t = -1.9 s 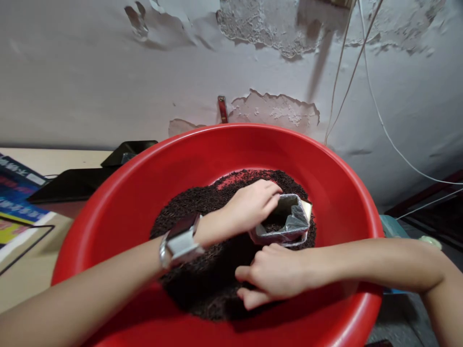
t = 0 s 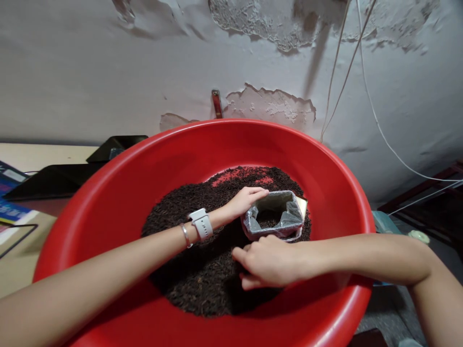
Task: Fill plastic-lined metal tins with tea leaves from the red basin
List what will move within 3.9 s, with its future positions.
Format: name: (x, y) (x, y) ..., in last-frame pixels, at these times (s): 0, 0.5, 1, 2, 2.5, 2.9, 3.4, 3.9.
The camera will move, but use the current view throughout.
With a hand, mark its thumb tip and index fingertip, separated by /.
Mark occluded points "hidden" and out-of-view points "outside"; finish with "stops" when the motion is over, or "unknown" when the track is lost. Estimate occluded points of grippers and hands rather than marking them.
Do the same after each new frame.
plastic-lined metal tin: (273, 218) (285, 203) (272, 220) (273, 219) (280, 202) (277, 209) (273, 219) (273, 219)
right hand: (239, 285)/(240, 263) (242, 238)/(245, 226) (263, 308)/(246, 273) (245, 314)/(255, 293) (241, 227)/(252, 216) (249, 219)/(251, 214) (266, 307)/(243, 264) (263, 303)/(255, 266)

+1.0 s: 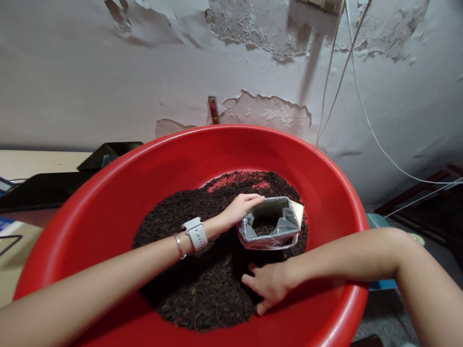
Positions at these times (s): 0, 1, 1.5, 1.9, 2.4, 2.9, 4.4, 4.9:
plastic-lined metal tin: (269, 227) (270, 226) (277, 208) (274, 215) (270, 225) (270, 225) hidden (270, 224)
right hand: (260, 318)/(243, 281) (241, 325)/(253, 303) (236, 236)/(248, 223) (245, 226)/(248, 221) (264, 317)/(240, 272) (261, 313)/(252, 274) (250, 215)/(255, 208) (246, 319)/(236, 287)

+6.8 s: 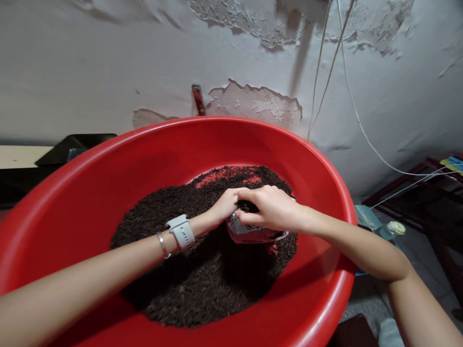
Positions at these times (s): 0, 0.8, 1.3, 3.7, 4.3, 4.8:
plastic-lined metal tin: (257, 227) (262, 216) (259, 219) hidden (262, 219) (262, 219)
left hand: (251, 201)/(252, 202) (257, 193)/(255, 200) (258, 194)/(257, 199) unknown
right hand: (238, 215)/(237, 208) (219, 277)/(222, 272) (252, 293)/(248, 275) (226, 268)/(223, 255) (179, 275)/(192, 243) (226, 311)/(231, 291)

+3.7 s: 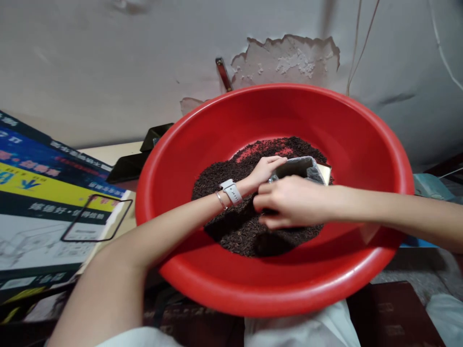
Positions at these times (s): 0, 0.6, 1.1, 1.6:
right hand: (266, 218)/(263, 210) (234, 223)/(240, 203) (270, 250)/(272, 238) (277, 165)/(282, 167)

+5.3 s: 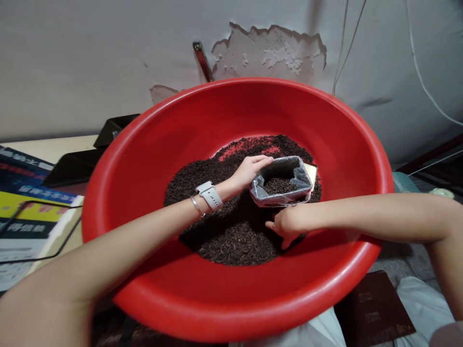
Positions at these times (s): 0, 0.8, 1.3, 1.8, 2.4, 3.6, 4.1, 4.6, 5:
plastic-lined metal tin: (281, 184) (281, 185) (284, 175) (287, 165) (281, 186) hidden (281, 186) (282, 186) (284, 179)
right hand: (285, 254)/(262, 225) (262, 253)/(266, 241) (255, 160)/(265, 160) (244, 201)/(257, 203) (253, 268)/(249, 250) (263, 166)/(269, 167) unknown

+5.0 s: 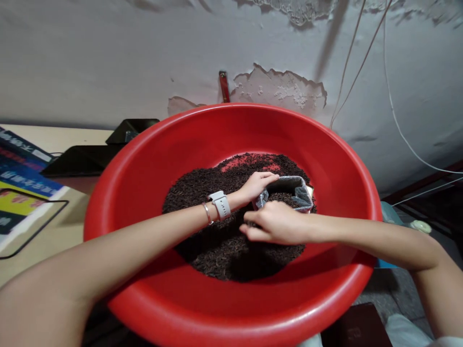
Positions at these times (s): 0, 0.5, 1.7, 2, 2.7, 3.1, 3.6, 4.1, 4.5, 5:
plastic-lined metal tin: (287, 197) hidden (284, 202) (282, 207) (284, 202) (283, 203) stops
right hand: (243, 230)/(251, 228) (267, 191)/(272, 188) (244, 265)/(257, 258) (267, 195)/(277, 195) (238, 271)/(232, 254) (218, 242)/(221, 226) (241, 274)/(243, 254) (237, 282)/(243, 261) (260, 288)/(265, 278) (276, 181)/(280, 187)

